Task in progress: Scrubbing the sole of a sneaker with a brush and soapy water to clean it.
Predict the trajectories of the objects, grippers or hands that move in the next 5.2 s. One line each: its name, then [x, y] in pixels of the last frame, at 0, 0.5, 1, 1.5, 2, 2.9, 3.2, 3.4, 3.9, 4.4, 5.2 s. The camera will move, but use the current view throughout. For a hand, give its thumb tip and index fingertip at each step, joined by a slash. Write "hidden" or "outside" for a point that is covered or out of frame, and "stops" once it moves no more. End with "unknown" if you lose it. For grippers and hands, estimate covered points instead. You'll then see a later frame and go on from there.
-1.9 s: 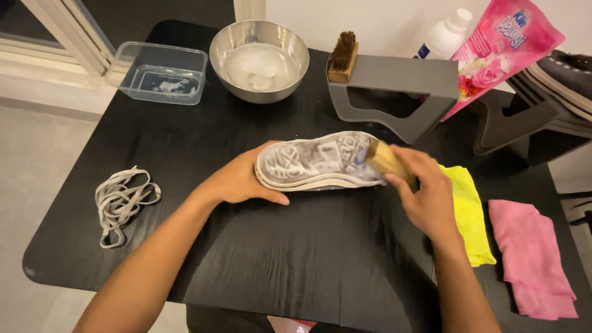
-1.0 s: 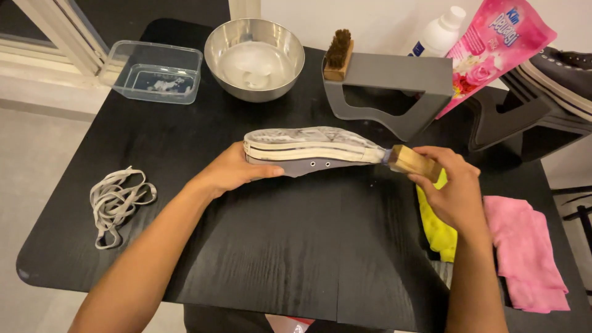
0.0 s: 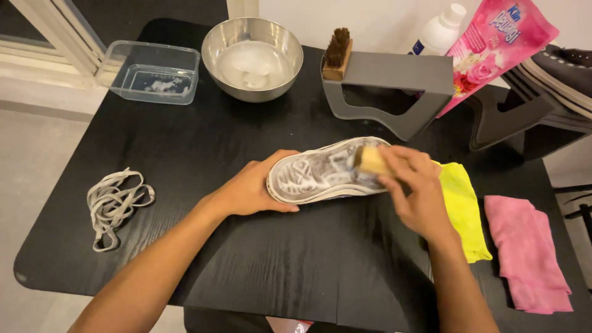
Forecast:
gray sneaker with soapy sole: [329, 171] [334, 173] [339, 176] [346, 176] [346, 176] [347, 174] [349, 175] [351, 174] [347, 172] [343, 172] [336, 168]
wooden scrub brush with pale bristles: [376, 162] [387, 160] [388, 156] [350, 170] [326, 193] [339, 173] [329, 186] [316, 182] [326, 200] [364, 175] [404, 159]
left hand: [295, 216]/[304, 154] [297, 216]/[305, 158] [306, 218]/[313, 162] [308, 221]/[314, 162] [310, 223]/[314, 162] [313, 218]/[316, 163] [313, 217]/[318, 163] [313, 217]/[316, 165] [306, 217]/[314, 160] [309, 221]/[313, 160] [300, 214]/[304, 155]
right hand: [384, 175]/[383, 149] [387, 176]/[387, 151] [391, 174]/[393, 143] [357, 187]/[356, 160] [334, 204]/[328, 178] [344, 193]/[340, 167] [335, 203]/[329, 180] [330, 200]/[324, 172] [339, 208]/[329, 187] [368, 192]/[361, 171] [404, 172]/[407, 146]

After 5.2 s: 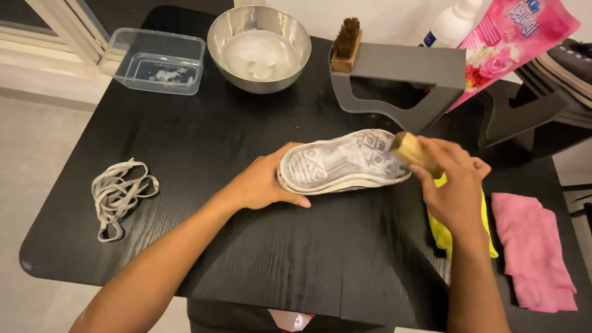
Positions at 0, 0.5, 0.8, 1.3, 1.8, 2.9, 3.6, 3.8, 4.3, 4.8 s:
gray sneaker with soapy sole: [344, 163] [332, 158] [333, 157] [333, 161] [340, 167] [352, 178] [345, 171] [342, 171] [345, 166] [348, 167]
wooden scrub brush with pale bristles: [413, 154] [399, 163] [391, 170] [397, 160] [370, 164] [395, 152] [412, 144] [378, 154] [328, 171] [337, 158]
left hand: [308, 208]/[312, 149] [301, 198]/[305, 140] [300, 196]/[303, 139] [297, 201]/[304, 143] [304, 215]/[311, 149] [313, 206]/[320, 165] [305, 210]/[313, 156] [306, 209]/[312, 156] [310, 209]/[311, 156] [316, 211]/[316, 157]
right hand: [413, 167]/[417, 141] [398, 176]/[412, 157] [394, 181]/[407, 175] [404, 178]/[402, 149] [380, 181]/[381, 151] [402, 175]/[398, 143] [411, 158]/[422, 129] [382, 168]/[388, 139] [337, 187]/[333, 158] [344, 180]/[341, 152]

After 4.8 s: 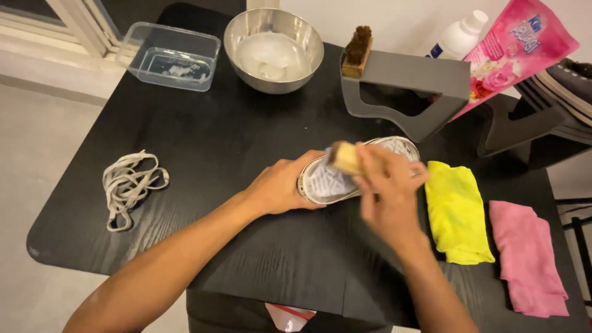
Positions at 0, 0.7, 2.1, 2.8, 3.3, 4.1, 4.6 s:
gray sneaker with soapy sole: [359, 169] [354, 169] [343, 169] [344, 165] [333, 163] stops
wooden scrub brush with pale bristles: [349, 159] [369, 177] [404, 150] [413, 153] [410, 159] [371, 177] [403, 152]
left hand: [325, 210]/[327, 158] [322, 209]/[325, 157] [303, 204]/[315, 155] [304, 203]/[313, 150] [290, 198]/[300, 147] [289, 200]/[299, 147] [290, 204]/[301, 153]
right hand: [355, 182]/[353, 154] [374, 192]/[367, 170] [398, 164]/[410, 139] [405, 168]/[419, 143] [407, 171]/[415, 146] [375, 190]/[380, 164] [400, 164]/[410, 139]

